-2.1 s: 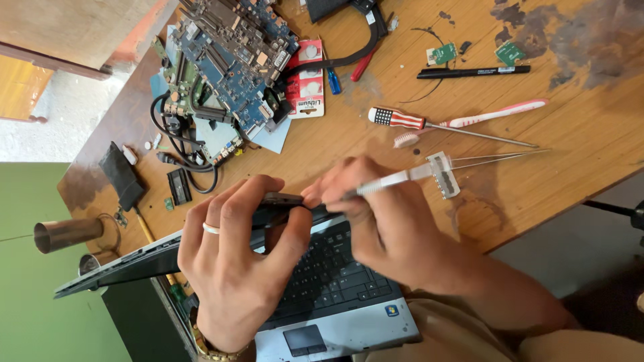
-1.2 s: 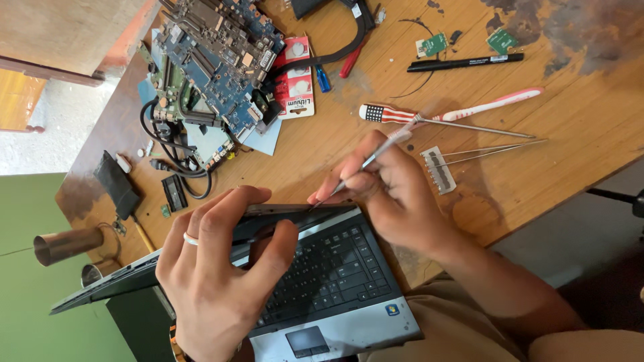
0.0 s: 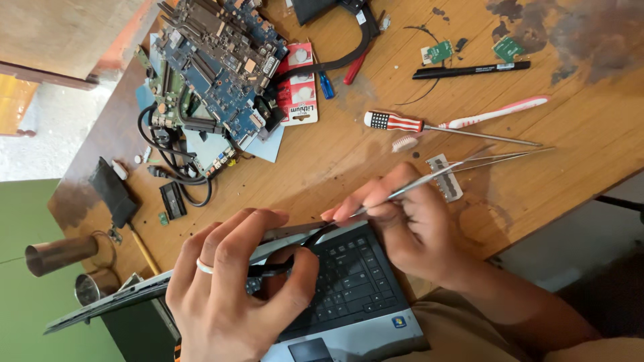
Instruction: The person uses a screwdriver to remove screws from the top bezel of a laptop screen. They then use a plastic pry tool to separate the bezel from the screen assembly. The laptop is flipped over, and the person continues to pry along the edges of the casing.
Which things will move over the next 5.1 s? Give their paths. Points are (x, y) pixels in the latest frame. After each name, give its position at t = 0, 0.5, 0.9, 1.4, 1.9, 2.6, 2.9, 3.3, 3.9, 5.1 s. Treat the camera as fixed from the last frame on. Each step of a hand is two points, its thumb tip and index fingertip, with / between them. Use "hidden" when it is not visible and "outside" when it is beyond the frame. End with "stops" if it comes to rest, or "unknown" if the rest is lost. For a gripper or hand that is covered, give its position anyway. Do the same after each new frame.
thin metal pry tool: (404, 188) (389, 155) (415, 206) (426, 168) (394, 170) (406, 188) (450, 256) (413, 274) (412, 313) (416, 199)
black laptop screen bezel: (161, 290) (157, 287) (165, 283) (182, 273) (183, 278) (200, 279) (205, 280) stops
left hand: (294, 267)/(308, 256) (293, 259)/(309, 255) (295, 240)/(301, 227) (324, 267)/(322, 236) (323, 339)/(312, 262) (325, 269)/(321, 250) (306, 250)/(300, 235) (305, 242)/(296, 230) (307, 243)/(291, 232) (287, 239)/(292, 213)
right hand: (371, 206)/(376, 206) (364, 189)/(365, 189) (373, 212)/(378, 208) (367, 213)/(376, 186) (350, 209)/(351, 193) (381, 202)/(384, 196) (385, 233)/(388, 227) (365, 243)/(362, 238) (349, 265)/(361, 259) (373, 217)/(377, 216)

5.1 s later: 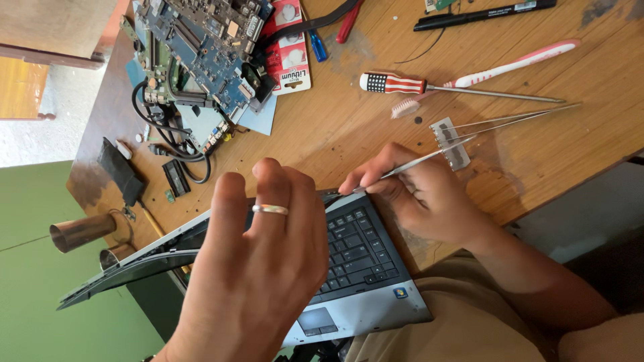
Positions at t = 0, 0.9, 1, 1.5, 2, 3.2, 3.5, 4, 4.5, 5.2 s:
thin metal pry tool: (415, 162) (421, 164) (420, 165) (409, 251) (424, 211) (404, 156) (399, 148) (404, 152) (408, 163) (431, 161)
black laptop screen bezel: (181, 257) (195, 259) (196, 259) (206, 256) (206, 256) (221, 241) (223, 230) (224, 239) (225, 248) (222, 243)
left hand: (268, 210)/(272, 182) (304, 242)/(295, 200) (301, 242)/(293, 199) (292, 236)/(278, 202) (294, 228)/(277, 196) (311, 230)/(303, 191) (312, 220)/(298, 183) (319, 219)/(302, 192) (324, 224)/(305, 201) (321, 217)/(302, 196)
right hand: (368, 184)/(371, 182) (387, 184)/(385, 181) (392, 189)/(381, 183) (377, 213)/(375, 216) (390, 207)/(387, 202) (383, 164)/(390, 168) (383, 156)/(385, 160) (386, 157)/(388, 158) (369, 171)/(377, 174) (396, 171)/(400, 173)

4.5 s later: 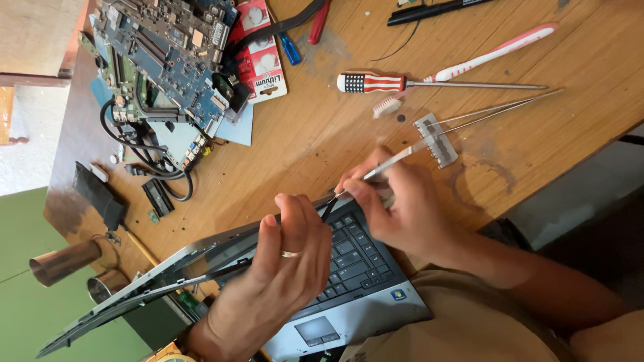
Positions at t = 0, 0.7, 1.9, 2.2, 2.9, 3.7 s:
thin metal pry tool: (384, 166) (408, 161) (364, 198) (374, 192) (381, 183) (384, 190)
black laptop screen bezel: (201, 277) (196, 273) (183, 225) (208, 210) (236, 209) (220, 200)
left hand: (303, 238)/(281, 216) (299, 232)/(278, 213) (286, 269)/(273, 259) (294, 244)/(284, 228) (304, 251)/(295, 230) (249, 263)/(236, 258)
right hand: (346, 177)/(355, 179) (374, 174)/(379, 175) (343, 213)/(348, 208) (352, 210)/(358, 205) (360, 200)/(367, 197) (366, 208)/(371, 203)

